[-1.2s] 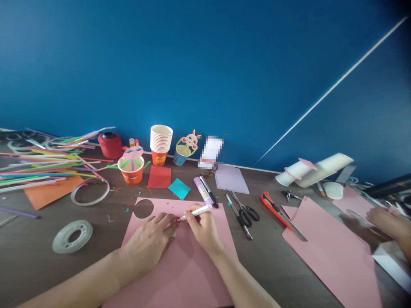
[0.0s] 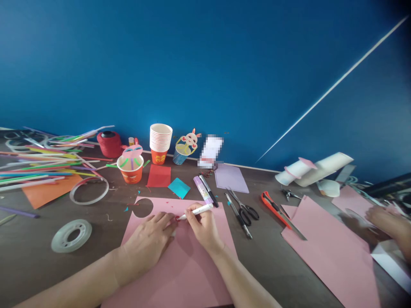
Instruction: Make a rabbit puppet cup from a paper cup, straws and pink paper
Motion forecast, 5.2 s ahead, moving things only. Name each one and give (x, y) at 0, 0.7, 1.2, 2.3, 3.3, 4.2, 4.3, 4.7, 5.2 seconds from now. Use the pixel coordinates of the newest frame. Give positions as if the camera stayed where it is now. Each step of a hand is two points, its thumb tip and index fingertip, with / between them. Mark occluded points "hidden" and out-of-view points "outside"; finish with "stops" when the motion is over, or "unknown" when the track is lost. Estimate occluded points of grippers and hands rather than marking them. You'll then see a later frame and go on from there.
white marker pen: (196, 211) (198, 211) (197, 212) (201, 219) (197, 220) (201, 212) stops
left hand: (171, 234)/(180, 225) (170, 234)/(180, 225) (171, 233)/(180, 226) (169, 235)/(178, 225) (175, 239)/(179, 231) (178, 250)/(184, 239) (177, 249)/(184, 240) stops

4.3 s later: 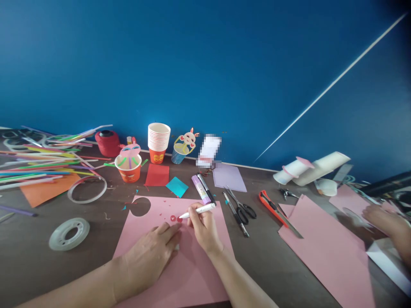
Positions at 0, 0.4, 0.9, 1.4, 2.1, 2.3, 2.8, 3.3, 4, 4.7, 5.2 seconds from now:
white marker pen: (198, 210) (197, 211) (195, 211) (196, 211) (197, 210) (197, 211) (196, 211) (196, 212) (204, 208) (209, 220) (199, 221)
white marker cap: hidden hidden hidden hidden hidden hidden hidden hidden hidden (168, 230) (177, 230)
left hand: (174, 247)/(181, 238) (172, 246)/(182, 236) (171, 246)/(181, 237) (170, 246)/(180, 238) (172, 246)/(181, 235) (172, 246)/(181, 236) (171, 246)/(181, 237) (171, 246)/(181, 236) (174, 246)/(182, 234) (174, 233)/(177, 235) (175, 238)/(179, 243)
right hand: (191, 208)/(189, 219) (189, 208)/(188, 219) (188, 209)/(186, 218) (189, 209)/(187, 217) (190, 208)/(189, 218) (189, 208)/(189, 217) (188, 209)/(187, 218) (188, 209)/(187, 219) (197, 203)/(194, 212) (205, 214)/(197, 223) (190, 220)/(185, 228)

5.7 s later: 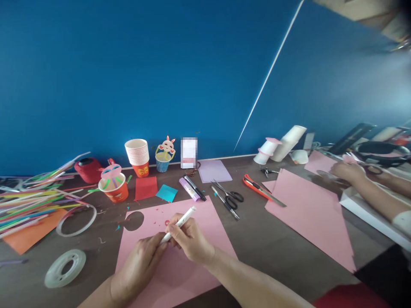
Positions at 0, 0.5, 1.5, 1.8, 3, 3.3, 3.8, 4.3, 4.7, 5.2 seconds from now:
white marker pen: (181, 222) (211, 187) (216, 198) stops
thin white double-sided tape roll: (76, 220) (76, 220) (76, 220) (76, 220) (76, 220) (76, 220) (76, 220) (76, 219) (161, 227) (168, 222)
left hand: (166, 242)/(171, 246) (136, 215)/(140, 211) (148, 220)/(151, 213) (148, 220)/(153, 213) (156, 233)/(166, 225) (170, 265)/(181, 255) (99, 254)/(104, 238) (87, 225)/(88, 226) (146, 245)/(151, 250) (153, 224)/(158, 224)
right hand: (168, 225)/(170, 236) (212, 193)/(214, 191) (177, 222)/(170, 220) (178, 222)/(170, 221) (182, 214)/(172, 208) (180, 214)/(173, 209) (180, 215)/(173, 213) (179, 215)/(173, 213) (179, 209)/(174, 201) (183, 206)/(178, 200)

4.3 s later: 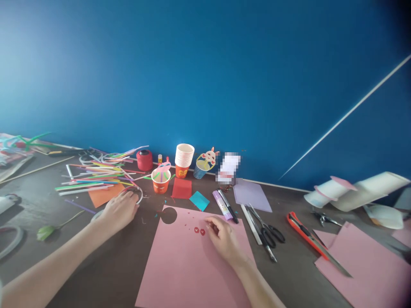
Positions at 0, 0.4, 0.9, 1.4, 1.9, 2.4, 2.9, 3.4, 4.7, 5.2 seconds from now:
thin white double-sided tape roll: (132, 195) (200, 232) (205, 230) (206, 230) (204, 228) (203, 228) (207, 237) (203, 231) (202, 241) (204, 236)
left hand: (138, 203)/(137, 204) (189, 244)/(191, 250) (191, 225)/(195, 227) (193, 227)/(198, 216) (189, 226)/(194, 226) (190, 232)/(193, 211) (194, 237)/(201, 238) (189, 226)/(195, 232) (194, 240)/(195, 238) (187, 224)/(197, 238)
right hand: (211, 226)/(205, 221) (216, 221)/(212, 211) (223, 220)/(217, 213) (223, 220)/(216, 214) (223, 233)/(218, 222) (213, 242)/(211, 224) (215, 240)/(214, 227) (215, 231)/(211, 218) (206, 253)/(202, 244) (213, 241)/(208, 231)

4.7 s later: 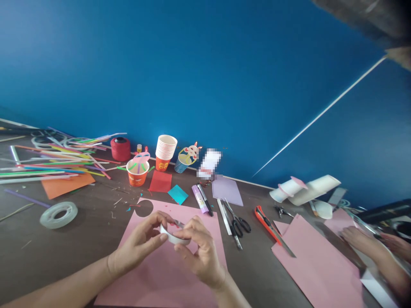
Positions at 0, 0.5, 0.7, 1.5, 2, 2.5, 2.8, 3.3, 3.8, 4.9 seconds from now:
thin white double-sided tape roll: (175, 234) (177, 229) (176, 229) (162, 225) (162, 225) (162, 225) (162, 225) (161, 226) (158, 229) (149, 210)
left hand: (166, 233)/(168, 231) (162, 217)/(171, 231) (160, 217)/(171, 232) (167, 243)/(169, 246) (166, 244)/(169, 244) (165, 242)/(168, 243) (166, 242)/(171, 242) (165, 238)/(168, 242) (161, 243)/(159, 258) (156, 219)/(156, 219)
right hand: (178, 246)/(175, 237) (187, 233)/(183, 224) (188, 232)/(182, 220) (180, 240)/(178, 236) (182, 237)/(180, 243) (181, 241)/(179, 244) (179, 240)/(177, 242) (179, 241)/(175, 243) (173, 251)/(171, 255) (185, 227)/(184, 211)

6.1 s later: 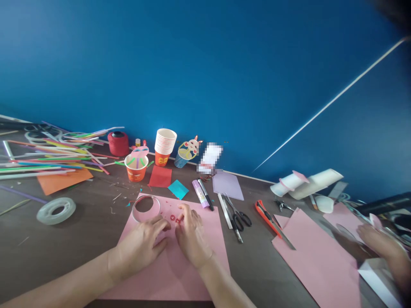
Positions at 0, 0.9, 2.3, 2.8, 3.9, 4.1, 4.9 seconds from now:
small red paper circle: (178, 221) (169, 227) (170, 227) (167, 221) (169, 225) stops
left hand: (162, 236)/(170, 233) (171, 227)/(173, 232) (173, 228)/(169, 232) (170, 219)/(166, 227) (170, 226)/(170, 229) (171, 226)/(171, 228) (168, 224)/(168, 229)
right hand: (184, 227)/(178, 209) (174, 226)/(180, 212) (175, 225)/(179, 212) (179, 223)/(177, 221) (173, 221)/(172, 225) (172, 221)/(173, 226) (176, 222)/(176, 220)

